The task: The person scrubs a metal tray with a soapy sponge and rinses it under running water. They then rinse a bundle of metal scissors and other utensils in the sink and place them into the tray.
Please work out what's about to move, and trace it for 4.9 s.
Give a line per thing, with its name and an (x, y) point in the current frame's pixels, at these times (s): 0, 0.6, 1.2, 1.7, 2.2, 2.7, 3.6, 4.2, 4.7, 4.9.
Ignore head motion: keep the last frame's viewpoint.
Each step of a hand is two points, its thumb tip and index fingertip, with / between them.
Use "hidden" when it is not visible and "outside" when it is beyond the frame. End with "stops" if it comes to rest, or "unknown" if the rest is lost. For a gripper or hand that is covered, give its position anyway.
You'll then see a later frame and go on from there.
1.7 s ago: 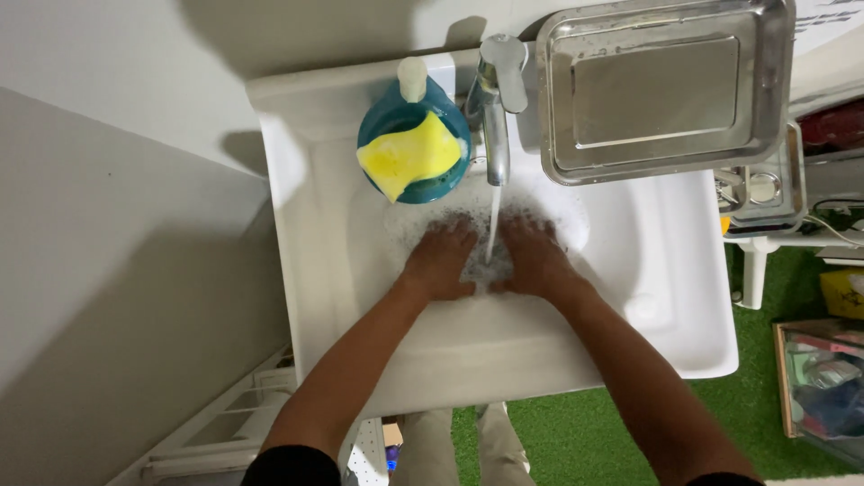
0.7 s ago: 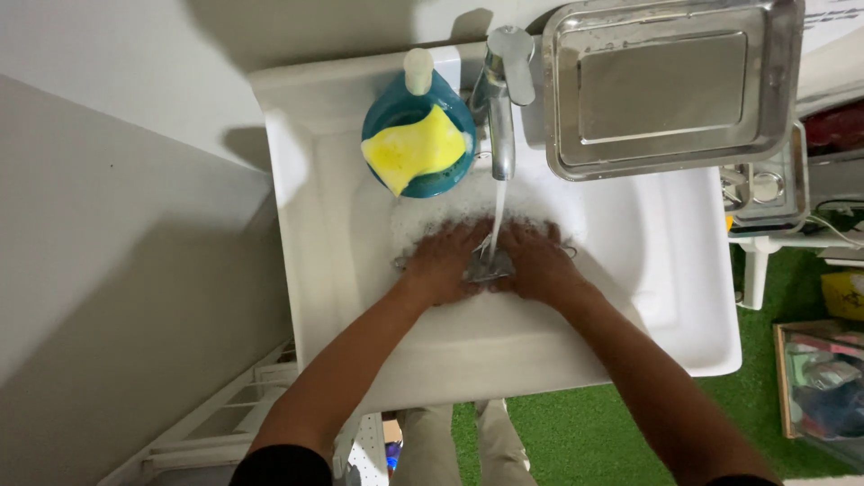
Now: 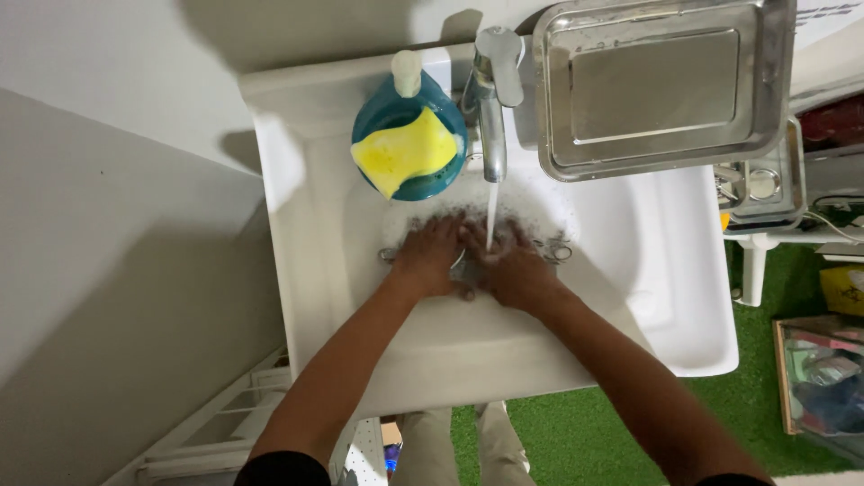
large bundle of metal scissors and utensils: (475, 257) (481, 264) (478, 253) (482, 254) (476, 247) (476, 243) (484, 269) (490, 275) (488, 283) (485, 285)
left hand: (464, 295)/(464, 224) (448, 279)/(456, 232) (450, 275)/(462, 229) (459, 253)/(446, 218) (434, 262)/(439, 218) (438, 230)/(434, 200) (484, 252)/(469, 209) (451, 295)/(470, 274) (484, 293)/(469, 271) (489, 303)/(476, 245)
right hand: (479, 282)/(465, 231) (507, 276)/(503, 257) (501, 281)/(495, 229) (502, 241)/(496, 222) (507, 270)/(509, 227) (493, 253)/(495, 214) (516, 218)/(500, 206) (521, 263)/(511, 249) (489, 278)/(468, 255) (505, 252)/(499, 242)

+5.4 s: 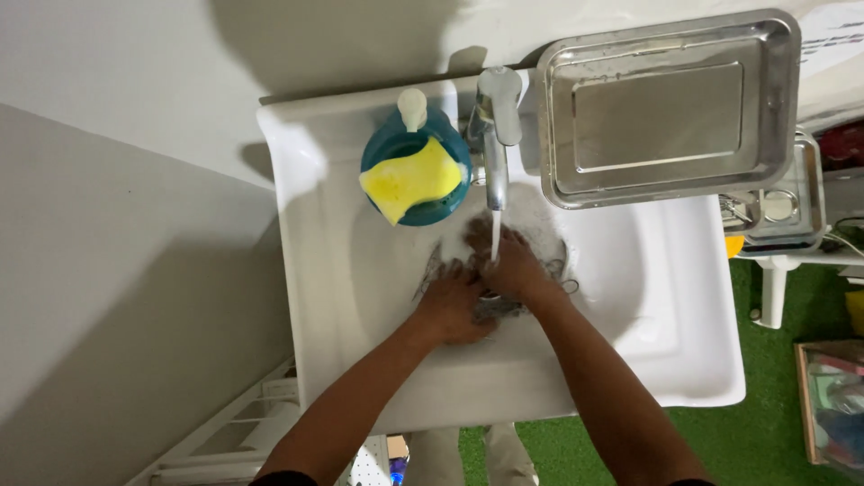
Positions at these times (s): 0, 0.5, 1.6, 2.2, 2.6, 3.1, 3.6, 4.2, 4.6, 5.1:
large bundle of metal scissors and utensils: (494, 286) (483, 289) (484, 285) (480, 294) (498, 297) (505, 303) (492, 292) (478, 274) (474, 285) (473, 284)
left hand: (491, 327)/(492, 283) (465, 243)/(475, 228) (475, 269)/(443, 241) (443, 285)/(440, 262) (475, 298)/(474, 254) (485, 304)/(494, 255) (468, 273)/(482, 243) (484, 298)/(464, 246) (470, 262)/(465, 234) (460, 234)/(472, 233)
right hand: (480, 258)/(480, 230) (513, 224)/(495, 226) (493, 250)/(509, 217) (486, 260)/(488, 235) (496, 251)/(509, 250) (519, 261)/(528, 265) (522, 247)/(523, 252) (514, 221)/(489, 219) (493, 234)/(481, 241) (517, 247)/(503, 249)

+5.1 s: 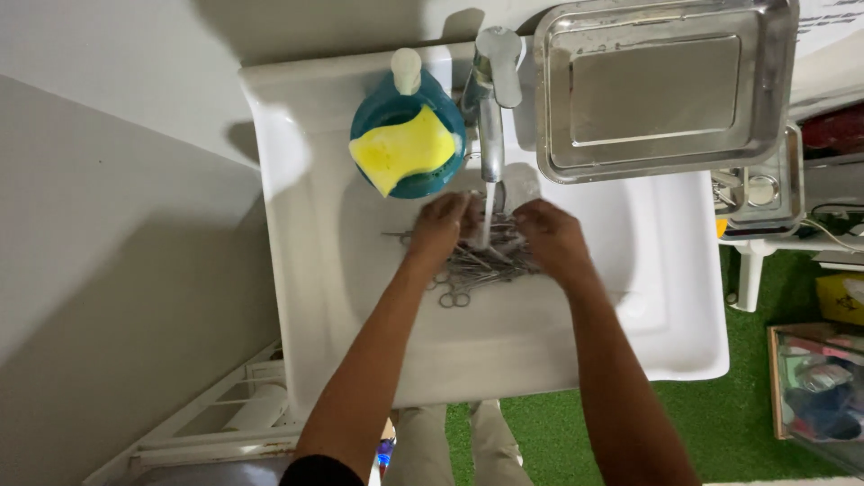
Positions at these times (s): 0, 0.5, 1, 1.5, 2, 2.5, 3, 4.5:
large bundle of metal scissors and utensils: (481, 254) (465, 246) (465, 251) (468, 249) (473, 249) (462, 264) stops
small bunch of metal scissors: hidden hidden hidden hidden hidden (497, 217) (500, 223) (467, 239)
left hand: (467, 202)/(480, 201) (439, 268)/(441, 219) (458, 265)/(450, 255) (413, 257)/(429, 240) (441, 228)/(442, 229) (483, 209)/(504, 226) (488, 208)/(495, 203) (463, 223)/(476, 221)
right hand: (527, 214)/(512, 217) (485, 253)/(483, 253) (482, 255)/(473, 248) (466, 258)/(466, 232) (497, 228)/(492, 224) (511, 223)/(505, 211) (511, 229)/(504, 218) (484, 218)/(476, 196)

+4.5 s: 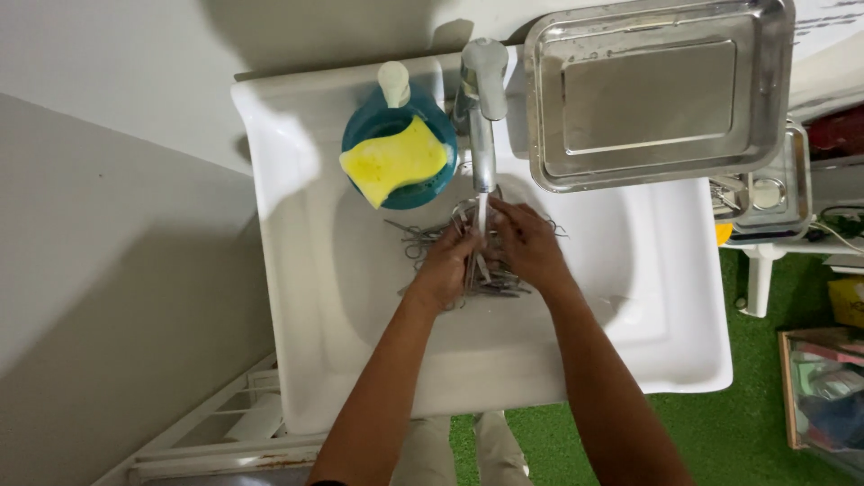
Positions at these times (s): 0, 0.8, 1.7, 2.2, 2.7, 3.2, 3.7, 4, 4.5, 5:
rectangular steel tray: (657, 94) (657, 94) (657, 94) (657, 94) (657, 94) (638, 150) (578, 170) (592, 188) (597, 203) (562, 191)
small bunch of metal scissors: (478, 243) (469, 244) (472, 258) (470, 268) (500, 251) (572, 256) (601, 180) (582, 157) (604, 155) (572, 152)
left hand: (475, 227)/(488, 225) (459, 225)/(457, 213) (453, 234)/(471, 231) (432, 259)/(449, 264) (442, 205)/(455, 214) (445, 222)/(442, 207) (436, 230)/(440, 233) (429, 234)/(437, 241) (437, 238)/(446, 238) (448, 257)/(450, 251)
right hand: (497, 223)/(490, 200) (488, 245)/(481, 237) (480, 273)/(481, 264) (476, 292)/(473, 275) (497, 280)/(499, 277) (555, 278)/(553, 278) (588, 204)/(595, 202) (566, 188)/(568, 166) (579, 187)/(581, 162) (566, 175)/(564, 158)

